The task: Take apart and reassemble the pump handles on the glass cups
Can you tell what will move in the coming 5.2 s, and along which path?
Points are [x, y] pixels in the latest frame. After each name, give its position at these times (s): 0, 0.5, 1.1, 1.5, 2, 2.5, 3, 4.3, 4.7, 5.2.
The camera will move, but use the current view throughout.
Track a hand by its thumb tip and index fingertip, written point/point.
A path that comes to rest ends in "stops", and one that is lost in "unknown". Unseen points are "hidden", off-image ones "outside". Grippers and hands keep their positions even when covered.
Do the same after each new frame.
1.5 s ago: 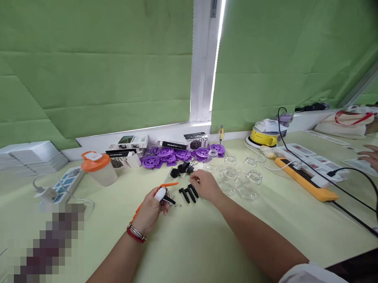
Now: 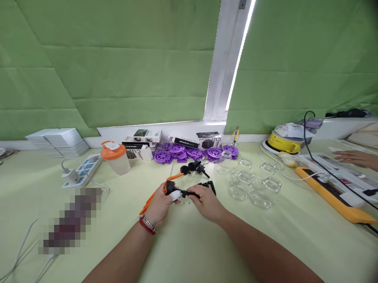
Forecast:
black pump head with orange lever: [169, 187] [170, 188] [169, 187] [179, 184] [182, 187] [176, 192] [180, 213] [181, 218] stops
black pump tube: [189, 193] [188, 196] [179, 204] [187, 213] [188, 214] [174, 203] hidden hidden hidden hidden
left hand: [181, 193]/[177, 188] [183, 194]/[177, 190] [176, 191]/[170, 174] [192, 227]/[178, 175] [190, 222]/[182, 177] [183, 210]/[178, 177] [181, 198]/[187, 194] [186, 201]/[192, 199] stops
right hand: [191, 196]/[186, 195] [190, 198]/[184, 197] [178, 208]/[173, 200] [183, 206]/[180, 204] [185, 204]/[181, 205] [196, 193]/[195, 193] [190, 203]/[190, 207] [181, 216]/[184, 210] [181, 219]/[184, 210] [183, 217]/[187, 209]

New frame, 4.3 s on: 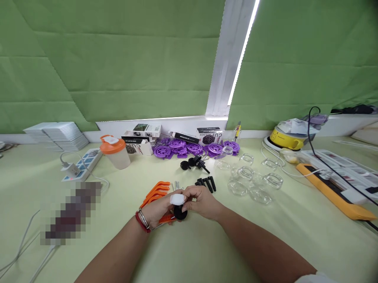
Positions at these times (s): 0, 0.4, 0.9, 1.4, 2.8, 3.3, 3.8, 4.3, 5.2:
black pump head with orange lever: [180, 212] [180, 212] [180, 211] [180, 212] [180, 210] [180, 211] [180, 212] [180, 212] [174, 171]
left hand: [185, 196]/[192, 194] [184, 197]/[191, 194] [183, 195]/[190, 193] [184, 196]/[191, 191] [181, 195]/[189, 193] [183, 196]/[190, 200] [184, 198]/[191, 195] [184, 198]/[192, 196] [187, 218]/[170, 164]
right hand: [180, 211]/[183, 205] [180, 213]/[184, 205] [182, 212]/[186, 204] [182, 211]/[188, 204] [181, 212]/[185, 203] [182, 210]/[184, 205] [183, 211]/[183, 205] [184, 209]/[183, 207] [178, 196]/[184, 206]

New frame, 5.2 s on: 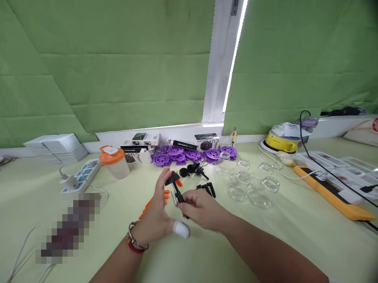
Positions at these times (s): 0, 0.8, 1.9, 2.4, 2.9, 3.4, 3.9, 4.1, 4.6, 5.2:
black pump head with orange lever: [173, 179] [149, 179] stops
black pump tube: [182, 204] [162, 180] stops
black pump head with metal spout: [200, 170] [198, 166] [135, 186] [160, 191] [169, 195] [173, 200] [173, 201] [175, 203] [177, 208] [159, 193]
orange pump lever: hidden [147, 216] [152, 226] [208, 178] [197, 182] [196, 192] [199, 193] [195, 196] [181, 207] [167, 185]
left hand: [187, 226]/[169, 172] [152, 180]/[150, 172] [137, 177]/[134, 178] [168, 192]/[168, 185] [178, 197]/[177, 192] [183, 205]/[181, 192] [184, 208]/[182, 195] [185, 210]/[183, 200] [188, 214]/[184, 201] [155, 181]/[161, 182]
right hand: [177, 204]/[184, 214] [198, 169]/[198, 165] [157, 222]/[152, 216] [202, 182]/[200, 173] [202, 192]/[195, 177] [197, 192]/[190, 181] [196, 196]/[194, 188] [192, 202]/[191, 195] [183, 211]/[179, 211] [194, 193]/[189, 194]

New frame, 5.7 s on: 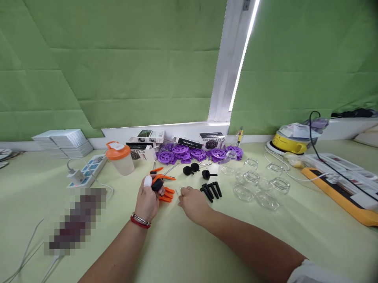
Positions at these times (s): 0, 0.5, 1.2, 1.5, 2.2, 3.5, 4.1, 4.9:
black pump head with metal spout: [157, 185] [163, 187] [180, 202] [183, 206] [180, 202] [173, 191] stops
orange pump lever: [164, 177] [169, 179] [189, 196] [193, 202] hidden [177, 180] [175, 179] [178, 177]
small metal spring: [179, 194] [182, 227] [185, 187] [184, 192] hidden hidden hidden hidden
black pump tube: [207, 193] [207, 193] hidden hidden hidden hidden [205, 189] [195, 195]
left hand: [153, 176]/[157, 178] [156, 177]/[162, 178] [178, 185]/[187, 191] [182, 189]/[191, 197] [176, 183]/[186, 193] [177, 185]/[178, 186] [175, 183]/[176, 186] [176, 183]/[178, 183]
right hand: [180, 204]/[183, 205] [198, 239]/[193, 235] [194, 182]/[190, 188] [192, 188]/[186, 193] [180, 198]/[175, 190] [192, 204]/[192, 206] [207, 191]/[210, 193] [194, 197]/[196, 199]

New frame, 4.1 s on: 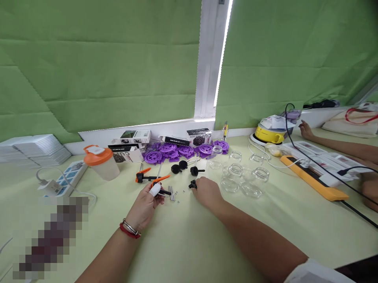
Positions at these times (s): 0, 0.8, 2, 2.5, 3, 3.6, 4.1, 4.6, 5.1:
black pump head with metal spout: [158, 191] [160, 191] [160, 190] [163, 186] [168, 185] [167, 190] [154, 193] [164, 206] [173, 217]
orange pump lever: [161, 179] [163, 178] [167, 183] [160, 184] hidden hidden [155, 203] [151, 221] [159, 229]
black pump tube: [193, 186] [182, 194] [172, 203] [174, 210] [174, 217] [174, 216] [148, 206] hidden hidden
left hand: [161, 183]/[163, 186] [162, 184]/[164, 184] [167, 193]/[160, 175] [180, 222]/[163, 176] [181, 229]/[166, 177] [181, 223]/[169, 183] [157, 212]/[153, 174] [164, 198]/[168, 190] [173, 203]/[179, 200]
right hand: [195, 188]/[199, 190] [182, 196]/[184, 197] [176, 208]/[169, 206] [170, 209]/[170, 205] [168, 208]/[172, 205] [172, 209]/[171, 204] [187, 194]/[185, 194] [181, 202]/[180, 207] [177, 202]/[175, 202]

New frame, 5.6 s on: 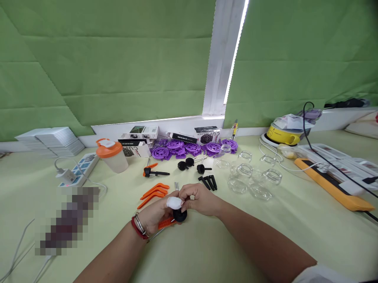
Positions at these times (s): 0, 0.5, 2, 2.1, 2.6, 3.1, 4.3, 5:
black pump head with metal spout: [180, 215] [180, 216] [180, 214] [180, 214] [180, 214] [180, 215] [165, 187] [159, 159]
orange pump lever: [165, 223] [166, 223] [165, 223] [165, 223] [165, 223] [165, 224] hidden [158, 157]
black pump tube: hidden hidden hidden hidden hidden hidden [163, 208] [169, 166]
left hand: [181, 204]/[184, 201] [182, 204]/[186, 202] [181, 202]/[184, 202] [181, 202]/[184, 203] [181, 203]/[183, 204] [181, 202]/[183, 203] [174, 200]/[173, 178] [150, 179]/[149, 172]
right hand: [179, 211]/[180, 208] [179, 215]/[182, 208] [180, 214]/[187, 206] [180, 214]/[187, 206] [181, 215]/[185, 207] [180, 216]/[183, 207] [165, 197]/[169, 198] [170, 172]/[166, 164]

